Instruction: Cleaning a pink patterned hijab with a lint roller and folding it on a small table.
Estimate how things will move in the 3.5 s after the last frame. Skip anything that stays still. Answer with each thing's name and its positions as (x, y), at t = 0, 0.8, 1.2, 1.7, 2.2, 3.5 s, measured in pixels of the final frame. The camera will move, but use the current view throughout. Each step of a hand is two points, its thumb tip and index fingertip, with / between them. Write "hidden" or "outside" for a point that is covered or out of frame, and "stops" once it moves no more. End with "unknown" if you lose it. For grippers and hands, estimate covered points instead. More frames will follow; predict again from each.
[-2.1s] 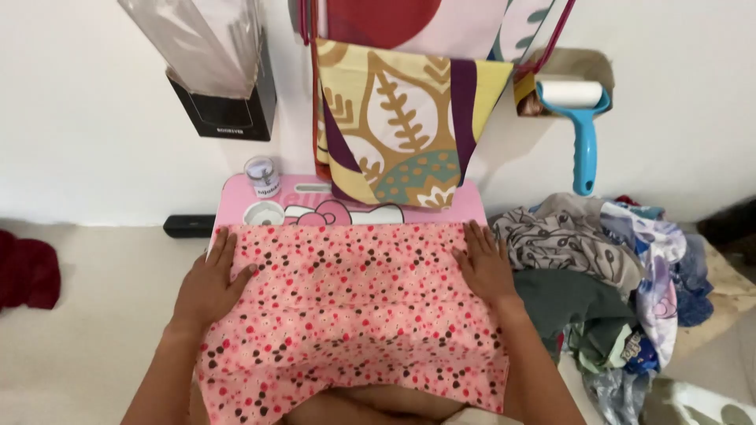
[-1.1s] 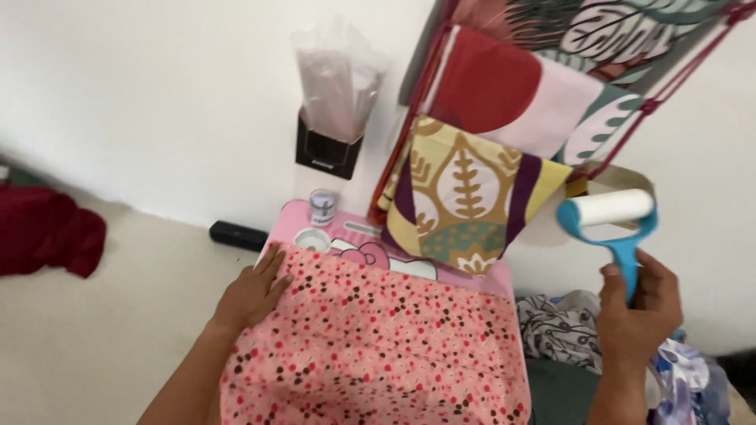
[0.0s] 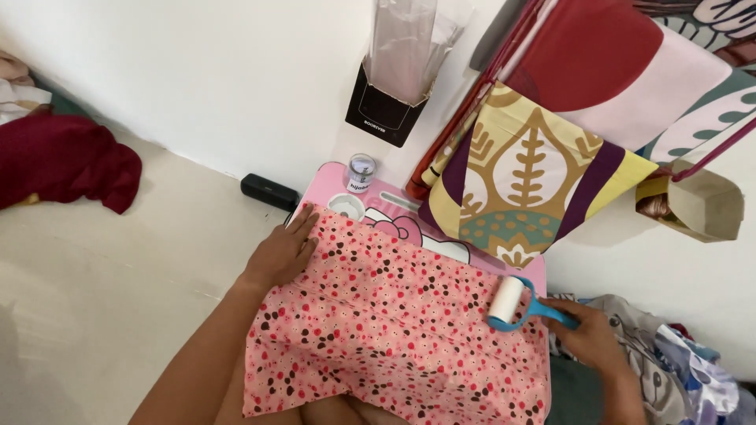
blue lint roller: (529, 306) (510, 323) (481, 286) (468, 272) (471, 278) (394, 279)
pink patterned hijab: (396, 321) (395, 321) (397, 321) (397, 322) (397, 322) (399, 336)
right hand: (548, 318)/(542, 300) (527, 337)/(517, 316) (500, 300)/(492, 282) (487, 284)/(476, 267) (488, 291)/(478, 271) (418, 288)/(402, 268)

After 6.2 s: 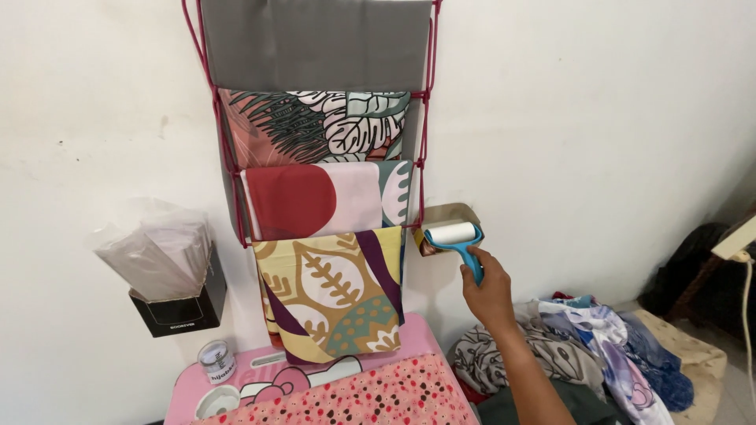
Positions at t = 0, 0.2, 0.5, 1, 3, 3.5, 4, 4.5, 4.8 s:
right hand: (465, 265)/(471, 248) (466, 278)/(476, 256) (402, 391)/(402, 358) (388, 391)/(393, 359) outside (453, 422)/(441, 411) (453, 408)/(444, 401) (450, 398)/(438, 394) (458, 404)/(446, 394)

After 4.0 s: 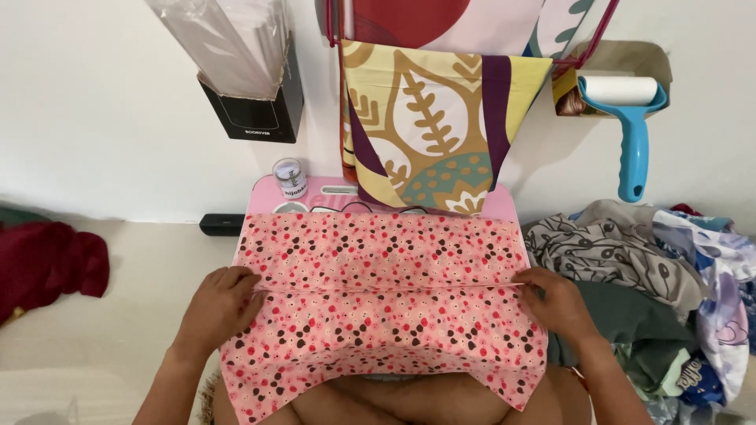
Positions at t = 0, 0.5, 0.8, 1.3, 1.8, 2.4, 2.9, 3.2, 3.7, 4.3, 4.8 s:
pink patterned hijab: (385, 295) (384, 293) (385, 295) (380, 302) (383, 298) (380, 302) (391, 299) (395, 299) (386, 313) (390, 318) (390, 310)
left hand: (264, 296)/(260, 279) (258, 284)/(259, 274) (251, 297)/(251, 281) (241, 310)/(248, 293) (275, 257)/(277, 237) (289, 256)/(266, 231) (256, 366)/(213, 341) (246, 383)/(207, 354) (237, 404)/(208, 369) (202, 407)/(208, 412) (230, 410)/(235, 377)
right hand: (522, 289)/(514, 279) (527, 282)/(514, 274) (535, 290)/(524, 277) (531, 307)/(518, 295) (482, 267)/(478, 247) (475, 254)/(487, 230) (518, 348)/(569, 329) (512, 379)/(558, 335) (535, 409)/(555, 375) (580, 415)/(576, 411) (570, 406)/(562, 385)

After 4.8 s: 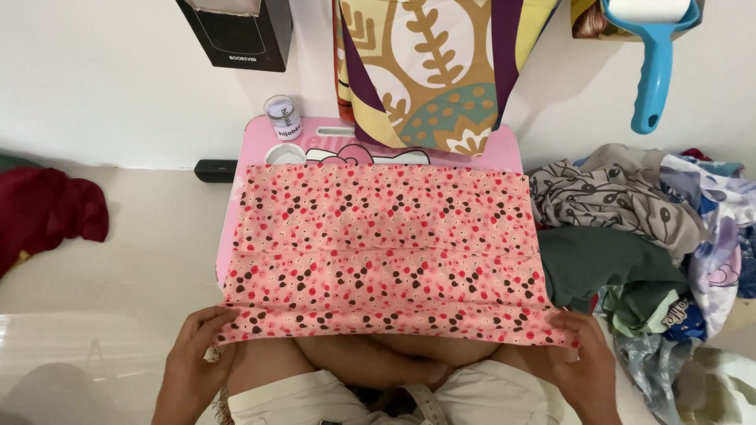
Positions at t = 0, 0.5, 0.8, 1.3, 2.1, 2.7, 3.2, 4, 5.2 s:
pink patterned hijab: (387, 254) (385, 252) (383, 237) (380, 236) (381, 237) (381, 239) (383, 240) (377, 237) (389, 227)
left hand: (234, 344)/(236, 314) (228, 335)/(235, 316) (230, 266)/(230, 264) (246, 235)/(247, 225) (243, 251)/(255, 237) (259, 253)/(262, 245) (263, 253)/(266, 242) (439, 235)/(433, 217) (263, 163)/(263, 144)
right hand: (558, 341)/(552, 323) (546, 338)/(541, 325) (545, 279)/(535, 270) (504, 266)/(503, 256) (518, 261)/(507, 252) (520, 257)/(510, 250) (525, 254)/(518, 237) (522, 188)/(519, 182) (524, 158)/(530, 151)

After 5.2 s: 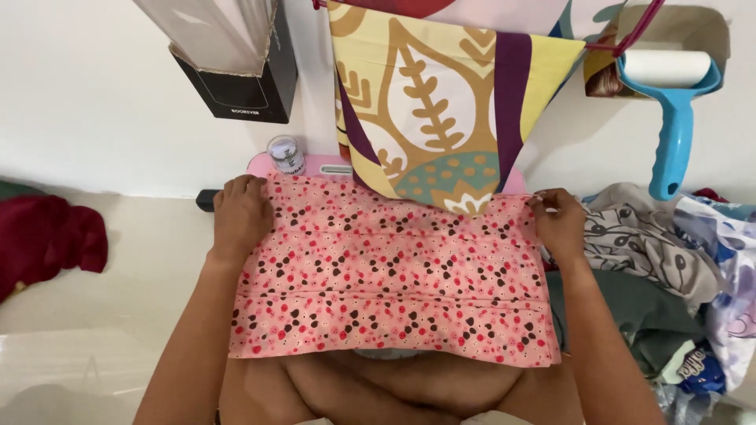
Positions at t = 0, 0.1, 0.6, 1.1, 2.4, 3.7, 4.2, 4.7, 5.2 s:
pink patterned hijab: (392, 272) (392, 273) (391, 269) (387, 272) (381, 279) (385, 254) (386, 250) (379, 256) (386, 280)
left hand: (265, 204)/(265, 184) (275, 217)/(279, 197) (276, 194)/(275, 182) (269, 313)/(268, 280) (202, 384)/(206, 369) (249, 217)/(245, 204) (247, 228)/(231, 205) (270, 321)/(260, 303) (262, 362)/(255, 342)
right hand: (534, 203)/(539, 196) (528, 212)/(538, 192) (514, 198)/(515, 188) (510, 323)/(505, 291) (563, 394)/(557, 384) (517, 236)/(524, 227) (527, 239)/(543, 222) (519, 327)/(514, 306) (533, 364)/(528, 349)

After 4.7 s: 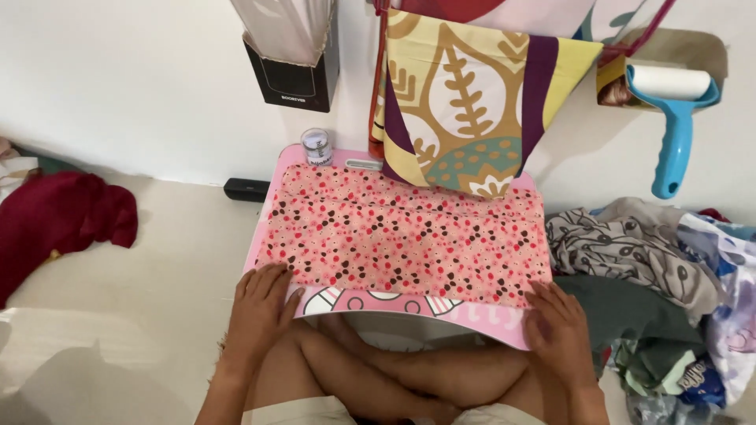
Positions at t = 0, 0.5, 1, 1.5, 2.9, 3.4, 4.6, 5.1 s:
pink patterned hijab: (402, 238) (407, 261) (408, 262) (408, 260) (404, 263) (409, 266) stops
left hand: (299, 290)/(290, 272) (288, 327)/(285, 307) (297, 245)/(302, 215) (283, 241)/(277, 218) (262, 292)/(249, 270) (297, 279)/(292, 257) (336, 255)/(321, 222) (305, 201)/(306, 183)
right hand: (529, 315)/(525, 294) (541, 349)/(537, 335) (531, 269)/(530, 243) (537, 275)/(540, 267) (551, 334)/(564, 306) (532, 310)/(554, 284) (500, 278)/(513, 250) (513, 228)/(509, 217)

